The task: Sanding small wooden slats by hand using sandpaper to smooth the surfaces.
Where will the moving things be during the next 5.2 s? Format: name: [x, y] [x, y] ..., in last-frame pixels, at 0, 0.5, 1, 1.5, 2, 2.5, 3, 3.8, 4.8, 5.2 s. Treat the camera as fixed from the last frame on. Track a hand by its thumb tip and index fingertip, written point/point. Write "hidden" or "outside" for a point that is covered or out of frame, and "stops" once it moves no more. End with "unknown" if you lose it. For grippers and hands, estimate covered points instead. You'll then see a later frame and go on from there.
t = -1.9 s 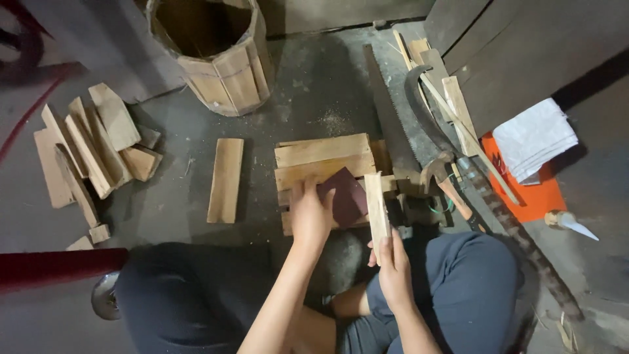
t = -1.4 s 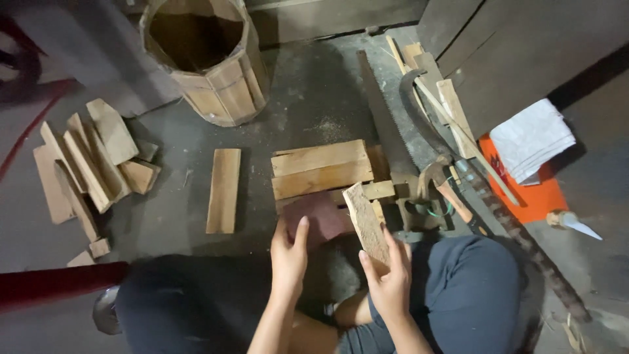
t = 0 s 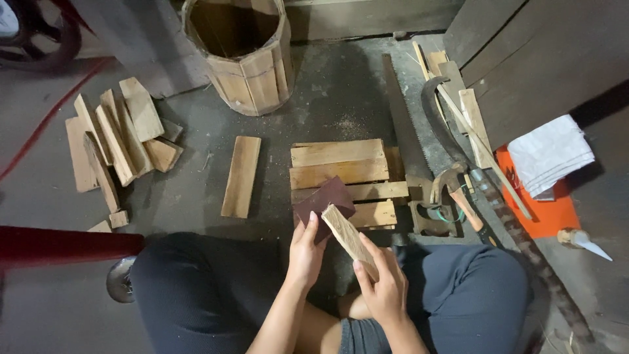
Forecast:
maroon sandpaper sheet: [321, 204] [322, 202] [327, 212] [332, 212] [330, 203] [331, 204] [329, 202] [323, 206] [334, 203] [338, 205]
left hand: [311, 217]/[324, 207] [314, 220]/[329, 212] [332, 239]/[336, 226] [335, 234]/[341, 230] [325, 225]/[337, 228] [327, 222]/[337, 223] [326, 221]/[334, 220] [327, 219]/[336, 217] [331, 223]/[338, 205] [328, 223]/[338, 205]
right hand: [357, 264]/[362, 238] [357, 263]/[363, 237] [358, 273]/[366, 243] [354, 275]/[364, 245] [350, 272]/[359, 242] [346, 272]/[354, 248] [345, 274]/[348, 251] [356, 266]/[363, 249] [352, 271]/[360, 240] [349, 272]/[358, 243]

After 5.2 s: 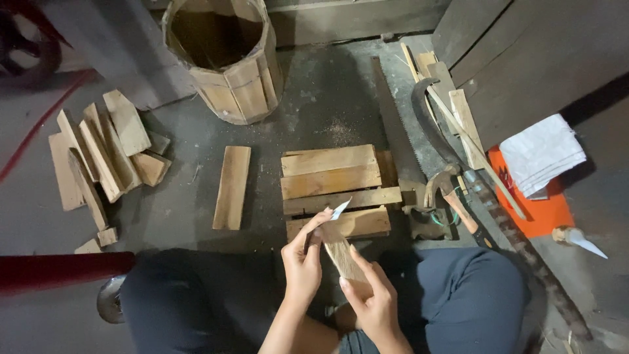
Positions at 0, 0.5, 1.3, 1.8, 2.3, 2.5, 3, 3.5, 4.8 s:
small pale wooden slat: [344, 259] [338, 255] [349, 258] [345, 254] [395, 240] [386, 240] [333, 254] [326, 260] [357, 258]
maroon sandpaper sheet: [328, 218] [323, 215] [329, 218] [326, 214] [311, 211] [355, 210] [355, 210] [363, 220] [382, 216]
left hand: [320, 234]/[330, 216] [319, 235]/[327, 209] [321, 232]/[335, 216] [317, 232]/[330, 212] [296, 219]/[310, 216] [318, 206]/[291, 183] [333, 268]/[334, 269] [317, 266]/[327, 251] [359, 287]/[360, 255]
right hand: [345, 283]/[352, 252] [346, 282]/[348, 255] [350, 284]/[357, 252] [346, 280]/[351, 251] [407, 249]/[381, 235] [403, 251]/[372, 240] [356, 266]/[351, 260] [382, 238]/[381, 247] [393, 229]/[369, 223]

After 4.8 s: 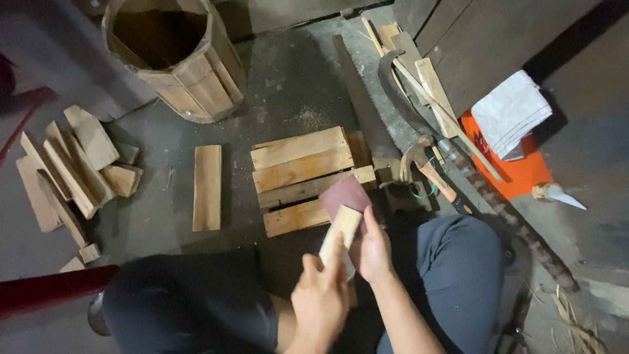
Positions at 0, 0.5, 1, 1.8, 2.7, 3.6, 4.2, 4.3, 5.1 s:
small pale wooden slat: [336, 243] [334, 244] [326, 263] [330, 239] [343, 253] [341, 244] [321, 244] [320, 245] [344, 230]
maroon sandpaper sheet: [346, 199] [343, 200] [358, 219] [348, 208] [342, 207] [345, 197] [359, 204] stops
left hand: [340, 271]/[339, 239] [341, 274]/[337, 241] [306, 260]/[334, 243] [337, 259]/[335, 227] [346, 277]/[338, 238] [342, 266]/[338, 229] [308, 242]/[326, 222] [307, 243]/[326, 223] [338, 245]/[344, 225]
right hand: [372, 210]/[348, 207] [368, 216]/[350, 215] [376, 221]/[370, 187] [366, 213]/[346, 208] [367, 209]/[343, 201] [378, 201]/[344, 193] [387, 202]/[365, 190] [382, 203]/[363, 187] [355, 211]/[347, 185]

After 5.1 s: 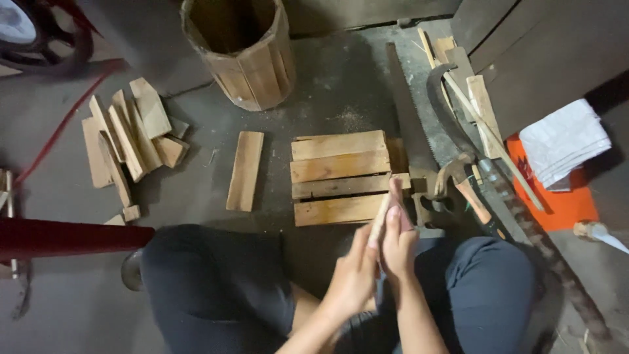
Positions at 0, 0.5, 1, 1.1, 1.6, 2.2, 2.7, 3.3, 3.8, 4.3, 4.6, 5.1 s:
small pale wooden slat: [376, 230] [366, 225] [352, 222] [342, 229] [312, 234] [390, 246] [395, 242] [376, 211] [365, 205] [360, 204] stops
maroon sandpaper sheet: [398, 204] [387, 208] [376, 212] [390, 221] [346, 199] [343, 199] [345, 187] [344, 176] [347, 170] [348, 166] stops
left hand: [369, 243]/[377, 226] [360, 238]/[368, 227] [348, 231]/[357, 220] [334, 223]/[346, 212] [302, 230]/[315, 217] [329, 216]/[316, 211] [335, 185]/[327, 191] [347, 195]/[337, 169] stops
right hand: [390, 214]/[385, 187] [379, 216]/[373, 191] [378, 223]/[368, 198] [409, 221]/[394, 207] [385, 203]/[400, 184] [389, 250]/[382, 246] [379, 257]/[408, 232] [368, 237]/[383, 209] [359, 231]/[366, 204] [353, 230]/[359, 202] stops

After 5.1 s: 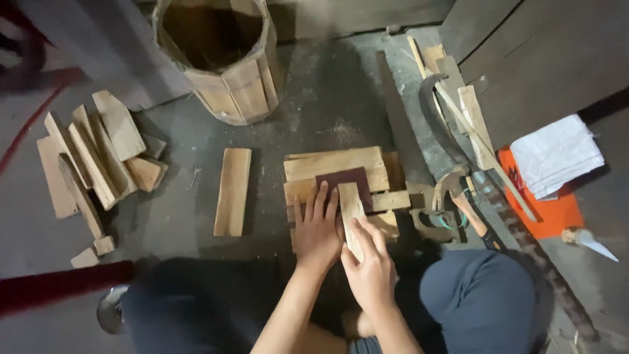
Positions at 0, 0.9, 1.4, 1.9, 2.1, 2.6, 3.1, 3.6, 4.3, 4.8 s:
small pale wooden slat: [354, 223] [356, 228] [377, 234] [376, 245] [375, 250] [360, 236] [361, 236] [355, 237] [373, 231] [375, 233]
maroon sandpaper sheet: [343, 182] [344, 183] [344, 194] [351, 193] stops
left hand: [341, 217]/[333, 188] [342, 214]/[334, 188] [342, 216]/[334, 189] [348, 209]/[343, 196] [358, 207]/[352, 203] [338, 195]/[335, 196] [337, 204]/[336, 201] [328, 203]/[332, 212] [422, 337]/[412, 336] [346, 316]/[350, 296]
right hand: [349, 250]/[354, 222] [349, 254]/[356, 226] [368, 257]/[387, 228] [393, 264]/[370, 241] [390, 266]/[366, 243] [363, 269]/[368, 237] [359, 272]/[369, 244] [357, 272]/[367, 240] [373, 264]/[380, 231] [396, 252]/[376, 221]

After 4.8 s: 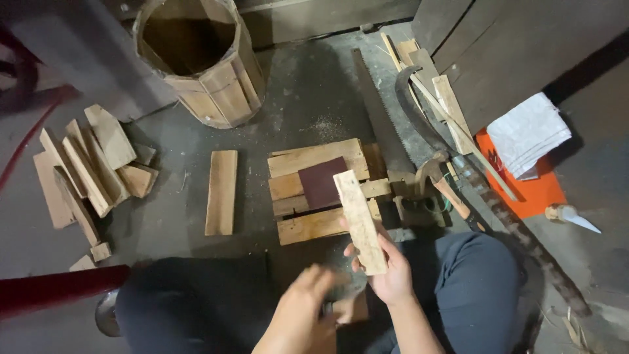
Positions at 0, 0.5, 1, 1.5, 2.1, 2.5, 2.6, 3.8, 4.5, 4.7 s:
small pale wooden slat: [360, 222] [350, 222] [346, 224] [346, 219] [369, 209] [348, 212] [351, 213] [349, 209] [352, 210] [347, 217]
maroon sandpaper sheet: [320, 183] [320, 183] [320, 183] [320, 183] [320, 183] [317, 180] [313, 180] [327, 174] [334, 175] [336, 175]
left hand: [336, 302]/[338, 282] [335, 198]/[330, 205] [327, 205]/[325, 205] [337, 215]/[332, 216] [343, 227]/[332, 198] [338, 221]/[322, 195] stops
right hand: [379, 238]/[361, 211] [356, 259]/[356, 225] [346, 254]/[352, 227] [352, 253]/[358, 227] [368, 236]/[375, 215] [350, 239]/[353, 218] [350, 239]/[352, 217] [347, 235]/[351, 214] [351, 237]/[356, 215] [348, 242]/[352, 222]

